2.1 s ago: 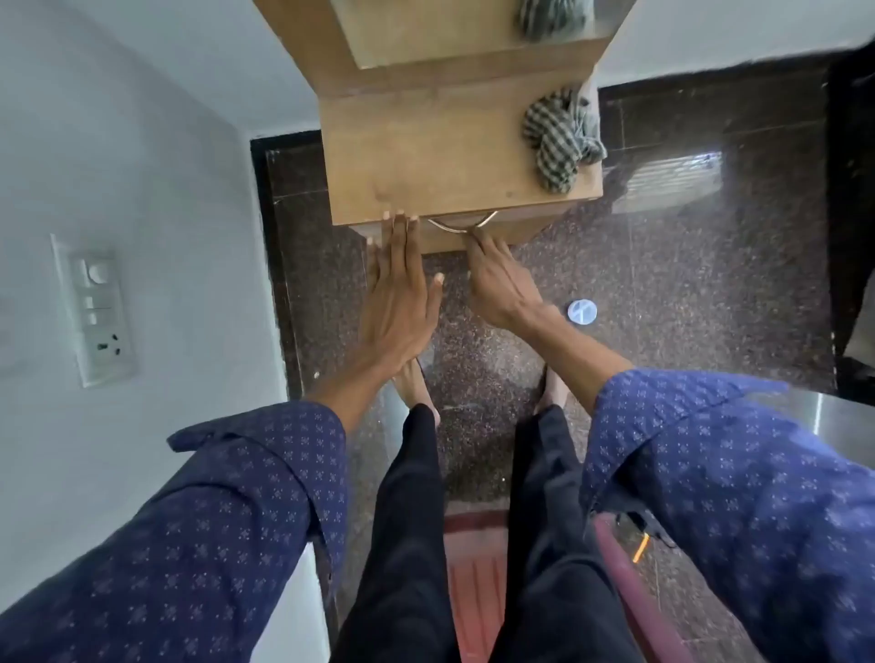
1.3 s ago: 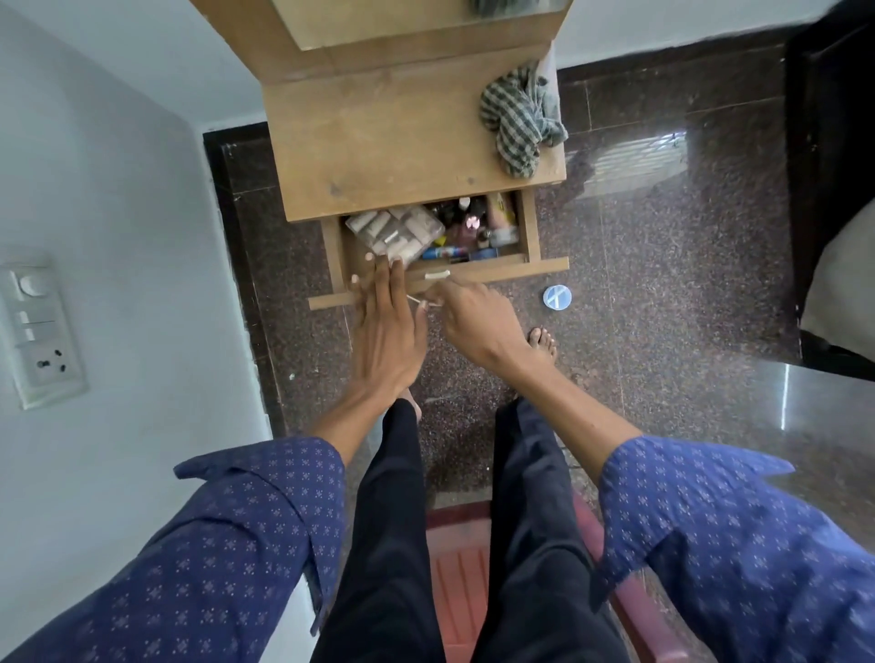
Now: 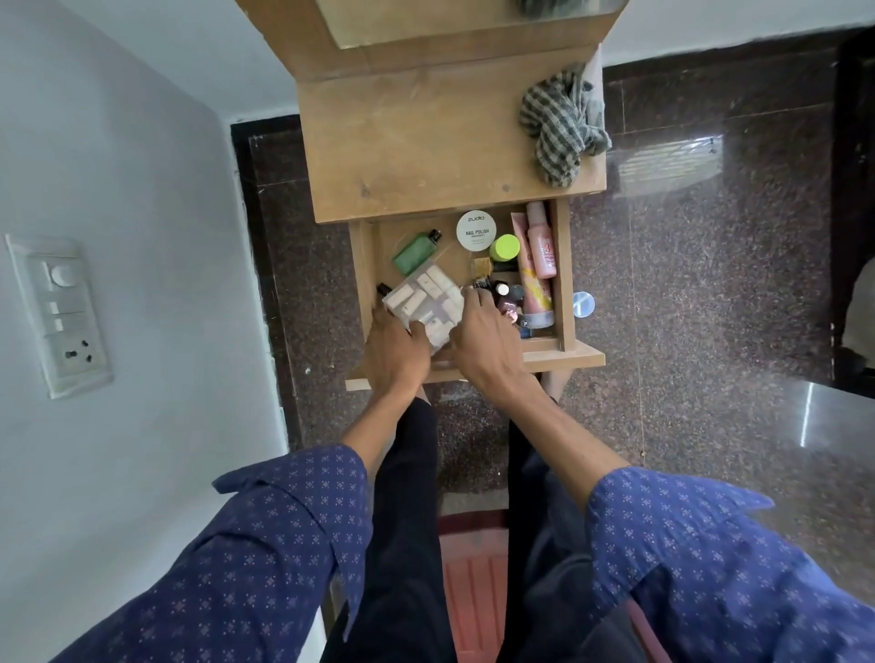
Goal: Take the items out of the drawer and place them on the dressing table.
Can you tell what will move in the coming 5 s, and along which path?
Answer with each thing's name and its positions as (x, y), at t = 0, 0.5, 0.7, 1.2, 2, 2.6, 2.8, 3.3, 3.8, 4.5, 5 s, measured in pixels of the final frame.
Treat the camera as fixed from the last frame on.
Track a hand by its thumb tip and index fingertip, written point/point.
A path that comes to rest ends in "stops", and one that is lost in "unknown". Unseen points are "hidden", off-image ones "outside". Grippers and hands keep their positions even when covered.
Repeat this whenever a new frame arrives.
clear box of false nails: (428, 302) (424, 299) (420, 304) (418, 303) (379, 238) (345, 170) (344, 167) (355, 198) stops
pink lotion tube: (532, 276) (532, 276) (532, 276) (532, 276) (532, 276) (532, 276) (532, 276) (532, 276) (532, 276) (541, 392) (537, 391)
left hand: (409, 319)/(382, 302) (407, 314)/(384, 289) (410, 312)/(382, 289) (400, 326)/(374, 297) (373, 261)/(348, 231) (347, 200)/(318, 164) (351, 192)/(312, 153) (406, 262)/(394, 232) (505, 293)/(501, 264) (505, 308)/(499, 306) (509, 309)/(498, 310)
right hand: (463, 330)/(464, 303) (459, 307)/(458, 289) (453, 313)/(451, 296) (453, 323)/(455, 311) (407, 258)/(424, 240) (383, 208)/(380, 169) (386, 209)/(386, 159) (462, 226)/(444, 210) (545, 273)/(550, 279) (533, 303)/(542, 274) (513, 311)/(555, 279)

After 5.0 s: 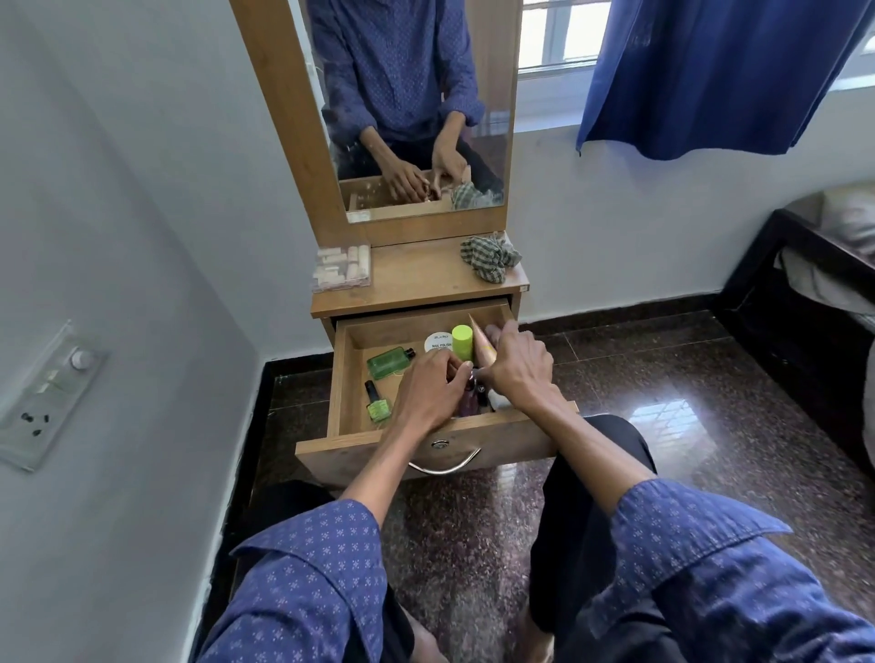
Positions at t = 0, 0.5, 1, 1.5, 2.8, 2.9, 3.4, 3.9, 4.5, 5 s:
pink lotion tube: (485, 353) (447, 300) (403, 250) (382, 215) (375, 208) stops
pink spray bottle with metallic cap: (468, 399) (468, 399) (468, 399) (468, 399) (468, 399) (468, 399) (462, 388) (432, 285) (402, 227) (390, 221)
dark red nail polish: (449, 390) (449, 390) (449, 390) (449, 390) (449, 390) (449, 390) (442, 388) (384, 276) (378, 257) (375, 256)
left hand: (468, 360)/(460, 371) (460, 328)/(459, 329) (425, 287)/(393, 286) (404, 254)/(380, 254) (440, 391)/(444, 376) (446, 394)/(446, 377) (447, 379)/(447, 380) (379, 262)/(379, 261) (375, 240)/(373, 240) (377, 249)/(363, 242)
right hand: (475, 374)/(506, 339) (458, 326)/(486, 305) (462, 326)/(457, 317) (484, 335)/(482, 330) (480, 349)/(472, 344) (459, 360)/(466, 358) (455, 389)/(454, 376) (429, 271)/(426, 257) (401, 208)/(396, 207) (410, 224)/(405, 206)

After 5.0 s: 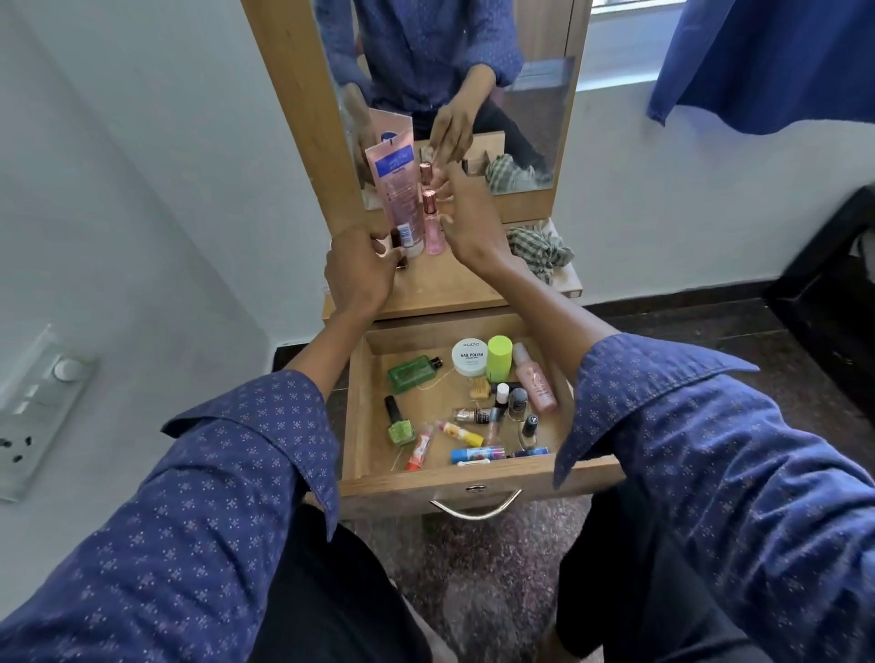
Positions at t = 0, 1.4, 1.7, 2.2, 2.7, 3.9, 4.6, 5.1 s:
green bottle with black cap: (413, 372) (420, 357) (395, 320) (335, 285) stops
clear nail polish with black cap: (470, 416) (457, 409) (443, 357) (402, 268) stops
green nail polish: (399, 427) (399, 427) (399, 427) (399, 427) (399, 427) (404, 430) (420, 375) (381, 271)
yellow nail polish: (480, 388) (480, 388) (480, 388) (480, 388) (480, 388) (480, 388) (466, 390) (460, 373)
left hand: (402, 244)/(384, 235) (415, 372)/(407, 355) (409, 332)/(388, 312) (339, 294)/(328, 275) (341, 293)/(327, 274) (397, 400)/(390, 395) (406, 356)/(401, 343) (380, 282)/(387, 244)
right hand: (442, 216)/(437, 193) (462, 412)/(468, 391) (433, 366)/(442, 345) (403, 266)/(406, 246) (405, 269)/(401, 251) (497, 369)/(483, 369) (487, 373)/(472, 372) (464, 378)/(455, 355)

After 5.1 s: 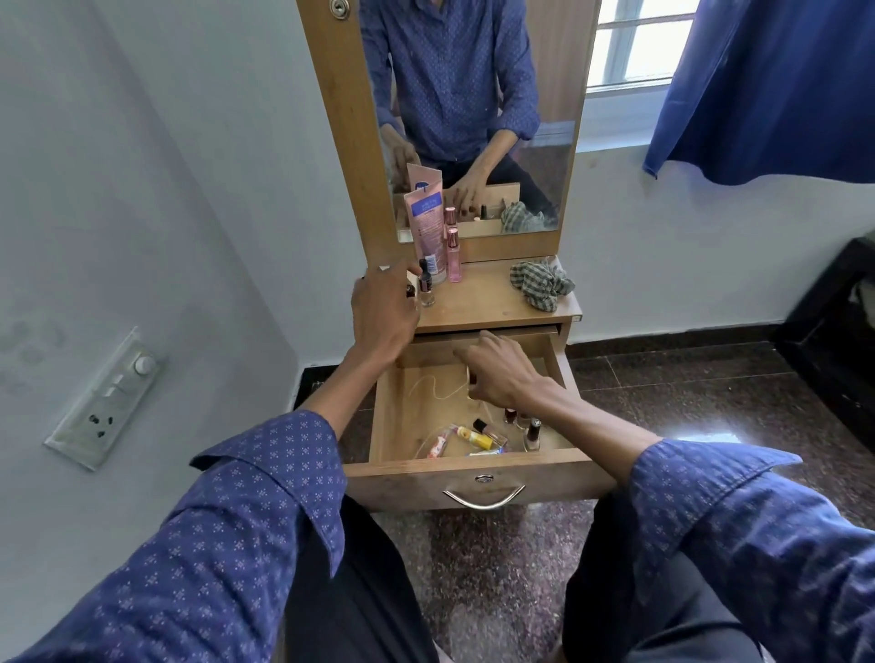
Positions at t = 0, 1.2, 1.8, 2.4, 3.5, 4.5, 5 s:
yellow nail polish: (473, 383) (417, 305) stops
dark nail polish with white cap: (510, 413) (510, 413) (510, 413) (511, 407) (440, 301) stops
nail polish with grey cap: (524, 412) (524, 412) (524, 412) (525, 411) (432, 266) stops
left hand: (409, 299)/(416, 269) (395, 289)/(399, 268) (443, 337)/(447, 329) (506, 408)/(513, 404) (439, 285)/(438, 282) (488, 388)/(486, 383) (470, 424)/(486, 421)
right hand: (476, 386)/(469, 365) (426, 296)/(419, 280) (471, 326)/(463, 321) (534, 412)/(538, 390) (445, 276)/(458, 271) (507, 363)/(506, 361) (543, 431)/(542, 413)

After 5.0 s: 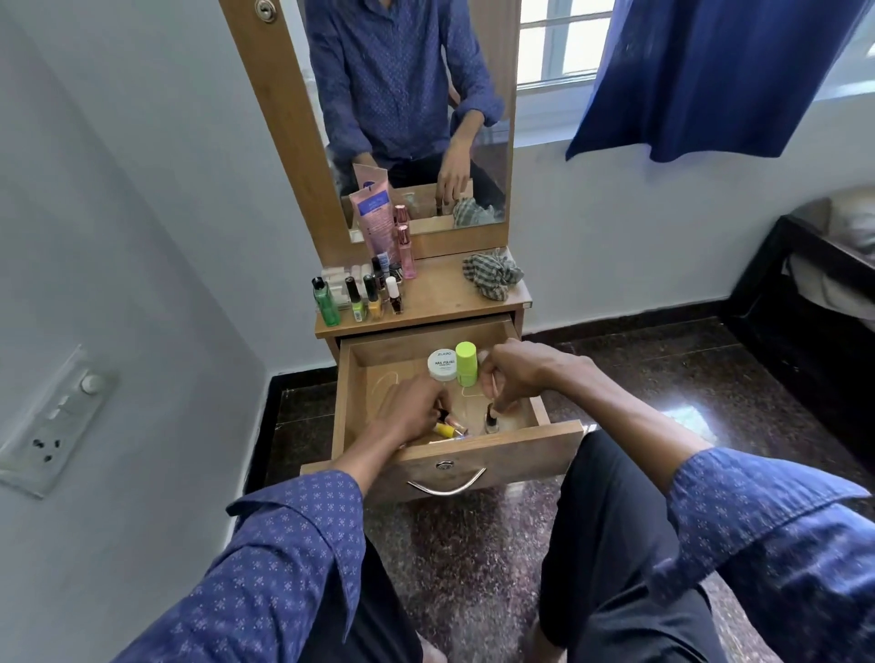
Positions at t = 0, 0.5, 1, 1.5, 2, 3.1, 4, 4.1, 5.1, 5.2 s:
peach nail polish: (453, 422) (453, 422) (436, 383) (409, 319) (414, 294) stops
glitter nail polish with black cap: (491, 420) (490, 420) (472, 393) (433, 296) (422, 274) (409, 262) stops
round white jar: (443, 364) (443, 364) (443, 364) (443, 364) (443, 364) (443, 364) (447, 363) (447, 362) (438, 305) (438, 307)
lime green bottle: (466, 364) (466, 364) (466, 364) (466, 364) (466, 364) (466, 364) (468, 365) (470, 363) (436, 256) (432, 255)
left hand: (432, 414)/(447, 410) (436, 414)/(446, 408) (412, 374)/(424, 369) (401, 304)/(404, 297) (409, 279)/(414, 262) (406, 298)/(409, 277) (440, 378)/(444, 353) (444, 374)/(443, 351) (447, 320)/(429, 300) (445, 320)/(428, 301)
right hand: (498, 415)/(497, 397) (496, 419)/(495, 402) (474, 385)/(478, 370) (432, 282)/(441, 275) (423, 250)/(426, 249) (442, 278)/(441, 265) (465, 363)/(460, 339) (468, 361)/(464, 337) (430, 252)/(439, 235) (428, 249)/(434, 233)

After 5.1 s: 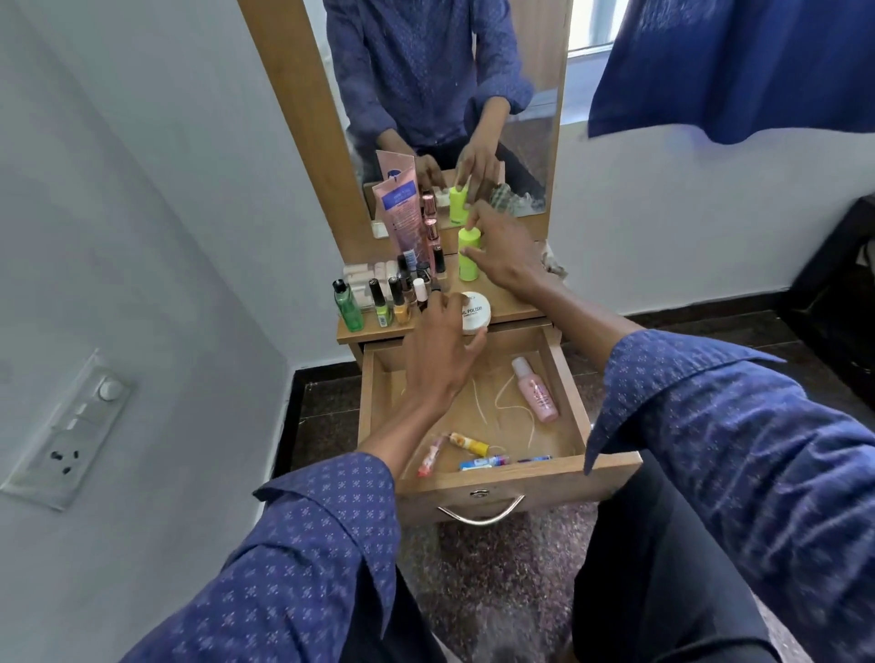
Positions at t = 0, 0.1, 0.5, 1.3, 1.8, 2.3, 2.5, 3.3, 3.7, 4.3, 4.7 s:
round white jar: (472, 312) (472, 313) (467, 299) (454, 306) stops
lime green bottle: (469, 254) (465, 253) (461, 244) (461, 237) stops
left hand: (482, 329)/(462, 305) (479, 327)/(460, 306) (453, 329)/(464, 317) (455, 342)/(452, 328) (450, 353)/(444, 320) (449, 353)/(443, 321) (450, 353)/(443, 320) (440, 354)/(441, 325) (441, 354)/(441, 322) (443, 350)/(441, 323) (441, 350)/(443, 335)
right hand: (462, 251)/(473, 231) (460, 247)/(468, 229) (463, 247)/(467, 225) (457, 285)/(449, 278) (456, 284)/(446, 276) (448, 291)/(444, 278) (446, 289)/(443, 277) (443, 309)/(447, 283) (442, 310)/(444, 285) (443, 304)/(436, 277) (446, 295)/(427, 274)

